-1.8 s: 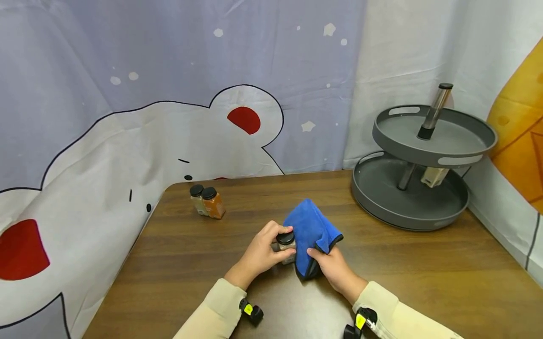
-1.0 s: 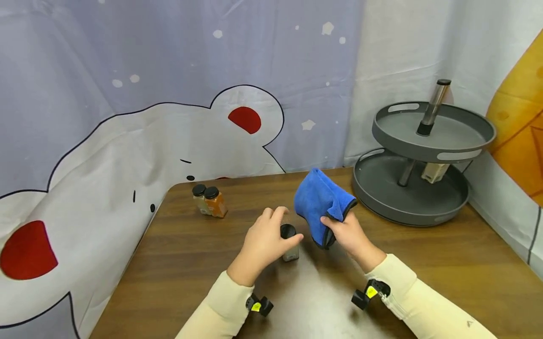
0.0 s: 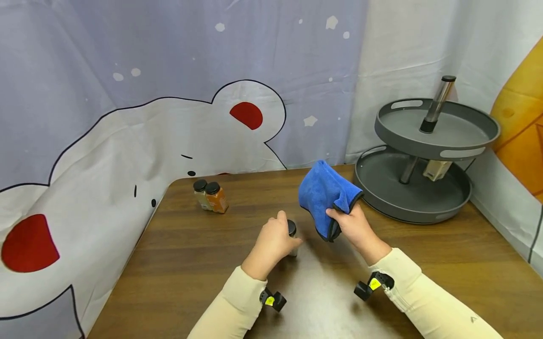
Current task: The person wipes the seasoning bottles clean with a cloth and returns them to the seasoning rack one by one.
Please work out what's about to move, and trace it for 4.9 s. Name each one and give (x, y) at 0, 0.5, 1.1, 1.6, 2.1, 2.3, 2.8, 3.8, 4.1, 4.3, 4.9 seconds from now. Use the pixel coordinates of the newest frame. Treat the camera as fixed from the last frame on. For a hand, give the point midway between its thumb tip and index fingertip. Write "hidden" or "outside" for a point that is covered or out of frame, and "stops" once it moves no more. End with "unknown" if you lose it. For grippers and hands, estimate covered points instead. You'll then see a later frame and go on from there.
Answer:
blue cloth with black trim: (327, 198) (325, 207) (315, 214) (313, 219) (313, 217) (312, 224) (311, 219) (311, 225) (310, 222) (311, 219) (322, 208)
right hand: (329, 199) (325, 210) (314, 218) (311, 225) (311, 227) (310, 229) (308, 228) (307, 227) (307, 227) (309, 225) (322, 218)

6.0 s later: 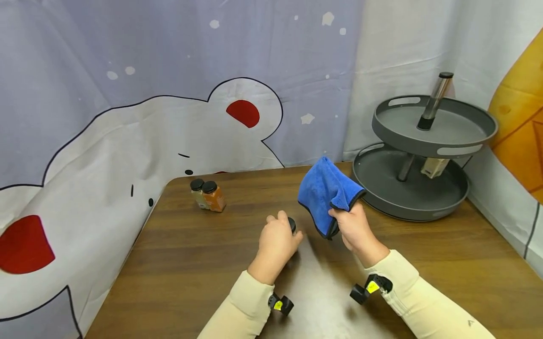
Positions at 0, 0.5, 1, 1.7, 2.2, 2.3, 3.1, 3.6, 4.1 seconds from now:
blue cloth with black trim: (328, 195) (323, 201) (312, 211) (311, 215) (312, 220) (313, 220) (313, 215) (312, 220) (312, 222)
right hand: (329, 198) (323, 208) (309, 218) (308, 224) stops

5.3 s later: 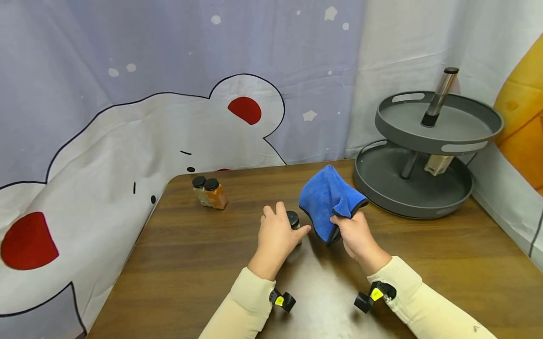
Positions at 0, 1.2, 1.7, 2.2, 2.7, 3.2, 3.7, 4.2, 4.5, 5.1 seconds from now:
blue cloth with black trim: (330, 201) (327, 205) (316, 207) (315, 213) (315, 215) (317, 212) (317, 212) (322, 210) (333, 203) (333, 205)
left hand: (295, 215) (290, 223) (291, 227) (291, 228) (291, 229) (291, 229) (291, 229) (291, 229) (293, 230) (290, 219)
right hand: (331, 208) (327, 212) (316, 214) (312, 222) (314, 223) (314, 222) (315, 223) (323, 218) (334, 211) (334, 210)

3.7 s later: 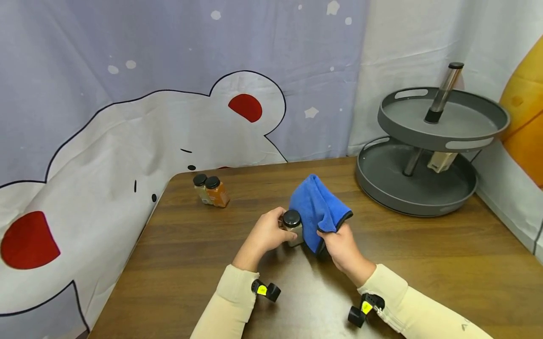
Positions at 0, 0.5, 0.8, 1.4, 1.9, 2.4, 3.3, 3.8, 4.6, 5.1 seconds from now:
beige seasoning bottle with black cap: (294, 228) (293, 228) (293, 229) (289, 218) (280, 194) (282, 189) (295, 194) (296, 195) (281, 192) (285, 191)
blue cloth with black trim: (319, 210) (324, 209) (335, 201) (336, 203) (336, 189) (329, 189) (328, 195) (329, 196) (306, 199) (314, 194)
left hand: (293, 227) (293, 228) (294, 229) (292, 218) (281, 192) (282, 185) (298, 195) (299, 196) (288, 189) (292, 189)
right hand: (317, 221) (325, 216) (337, 209) (337, 208) (333, 197) (319, 204) (320, 203) (321, 203) (311, 214) (312, 201)

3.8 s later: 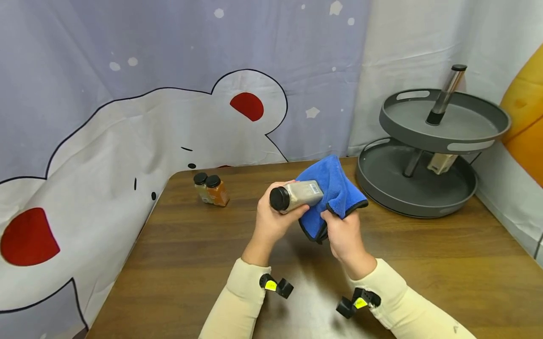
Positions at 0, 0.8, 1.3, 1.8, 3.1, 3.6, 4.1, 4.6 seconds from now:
beige seasoning bottle with black cap: (297, 195) (282, 191) (286, 191) (296, 202) (293, 195) (285, 195) (298, 204) (298, 205)
blue cloth with black trim: (330, 196) (307, 199) (316, 194) (321, 198) (325, 190) (343, 177) stops
left hand: (300, 196) (289, 189) (293, 188) (303, 203) (296, 192) (288, 190) (301, 202) (301, 202)
right hand: (322, 203) (312, 214) (313, 201) (319, 204) (324, 196) (348, 183) (350, 183) (344, 181)

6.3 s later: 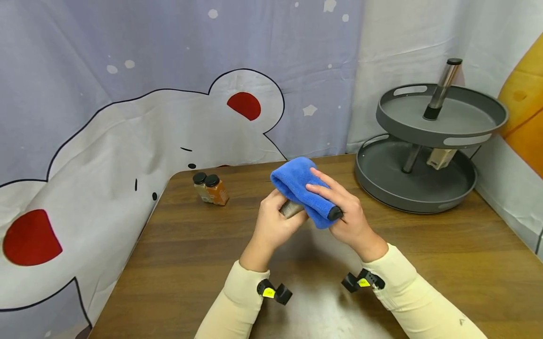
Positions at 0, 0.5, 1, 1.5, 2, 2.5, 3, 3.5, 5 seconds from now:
beige seasoning bottle with black cap: (292, 208) (294, 209) (290, 224) (289, 226) (292, 213) (306, 206) (286, 199) (275, 194) (288, 195)
blue cloth with black trim: (305, 190) (305, 190) (302, 195) (303, 198) (303, 194) (326, 186) (345, 195) (349, 223) (358, 253)
left hand: (304, 201) (301, 201) (300, 209) (299, 209) (302, 204) (304, 206) (289, 198) (275, 188) (289, 191)
right hand: (307, 197) (310, 194) (306, 204) (306, 213) (306, 200) (328, 188) (346, 192) (351, 221) (304, 171)

